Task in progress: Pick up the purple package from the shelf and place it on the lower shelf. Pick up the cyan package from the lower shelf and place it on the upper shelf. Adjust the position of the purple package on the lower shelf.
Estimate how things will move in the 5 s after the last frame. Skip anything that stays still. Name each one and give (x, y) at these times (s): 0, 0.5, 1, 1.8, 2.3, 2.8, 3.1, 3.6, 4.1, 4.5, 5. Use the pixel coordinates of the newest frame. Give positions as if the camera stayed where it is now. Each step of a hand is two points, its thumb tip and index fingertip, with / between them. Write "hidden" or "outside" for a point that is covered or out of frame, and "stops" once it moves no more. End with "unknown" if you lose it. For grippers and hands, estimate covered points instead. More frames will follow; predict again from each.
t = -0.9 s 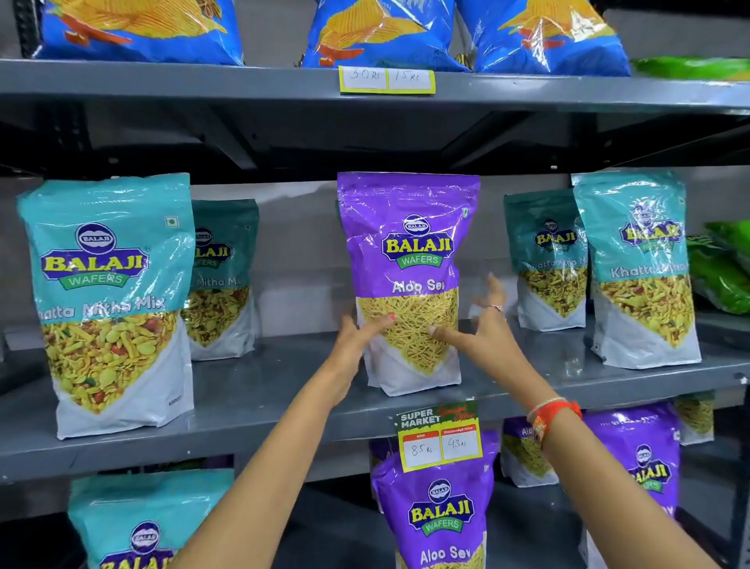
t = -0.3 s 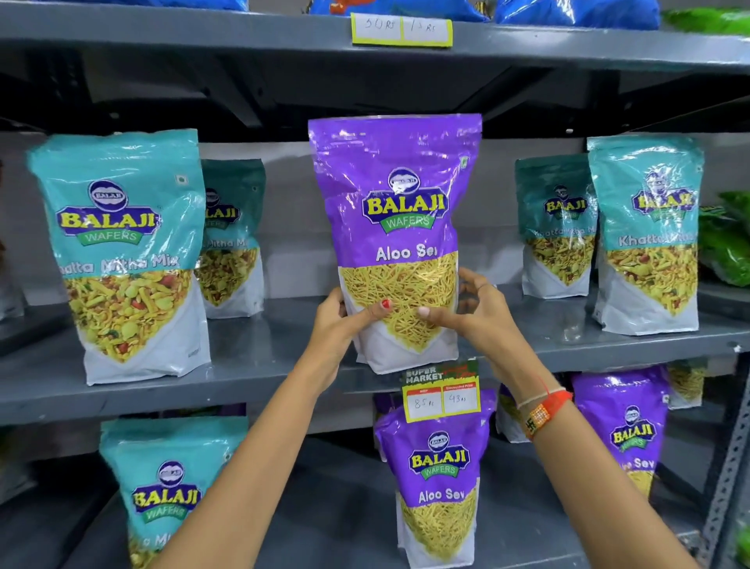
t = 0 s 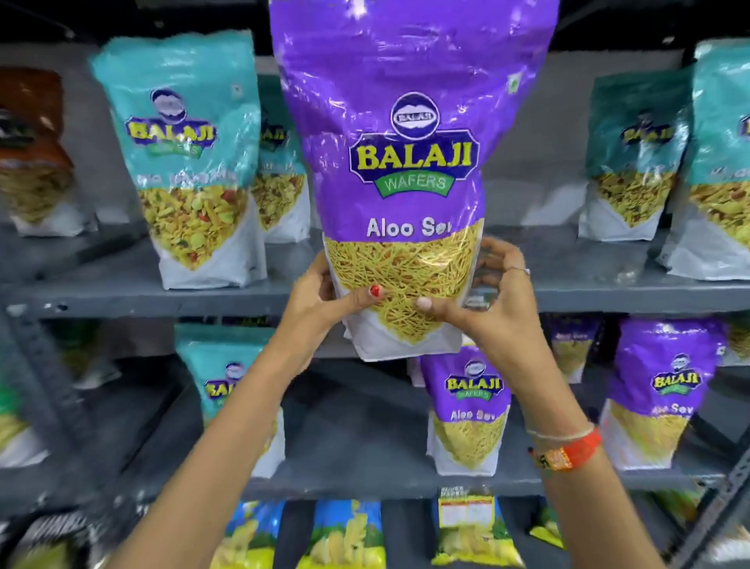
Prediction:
purple Balaji Aloo Sev package: (408, 176) (335, 366) (342, 390) (339, 397) (339, 397) (339, 397) (339, 397) (339, 397) (339, 397) (342, 392) (285, 391)
cyan Balaji Khatta Mitha Mix package: (229, 393) (229, 393) (229, 393) (225, 388) (184, 402) (330, 210) (456, 136) (474, 163) (465, 175) stops
left hand: (390, 304)/(368, 259) (318, 433)/(305, 396) (322, 446)/(304, 415) (220, 445)/(204, 417) (174, 483)/(140, 440) (316, 322)/(275, 276) (437, 212)/(390, 186) (464, 212)/(425, 197) (337, 335)/(334, 322) (321, 457)/(305, 421) (259, 459)/(252, 424)
right hand: (410, 306)/(467, 243) (334, 447)/(372, 402) (337, 454)/(373, 424) (237, 456)/(267, 421) (203, 493)/(242, 445) (362, 330)/(403, 277) (464, 231)/(497, 198) (487, 224)/(516, 207) (427, 355)/(434, 335) (346, 456)/(379, 410) (277, 459)/(308, 422)

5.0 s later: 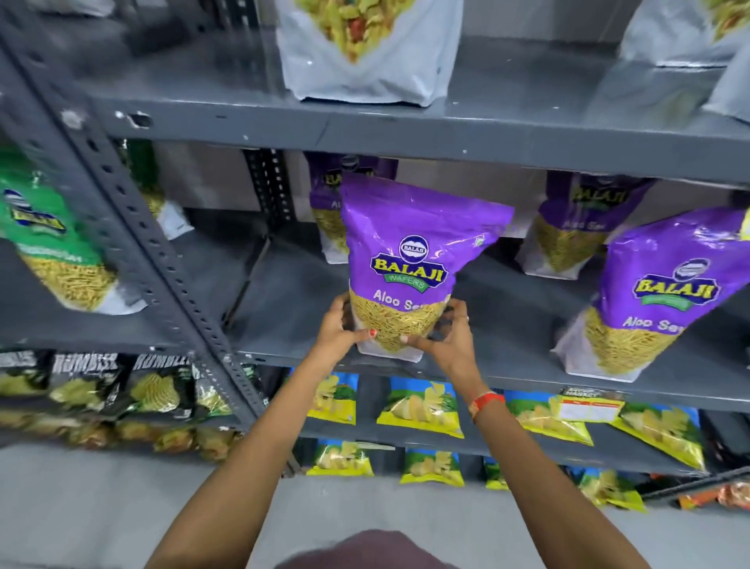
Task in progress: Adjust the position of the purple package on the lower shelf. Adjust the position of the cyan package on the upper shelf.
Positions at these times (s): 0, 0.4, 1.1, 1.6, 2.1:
purple Balaji Aloo Sev package: (407, 270) (348, 258) (340, 264) stops
cyan Balaji Khatta Mitha Mix package: (734, 84) (734, 84) (734, 84) (734, 84) outside
left hand: (373, 338)/(358, 299) (324, 325)/(307, 288) (294, 299)/(275, 282) (725, 9)/outside outside
right hand: (401, 343)/(435, 307) (347, 327)/(383, 298) (368, 332)/(410, 291) outside outside

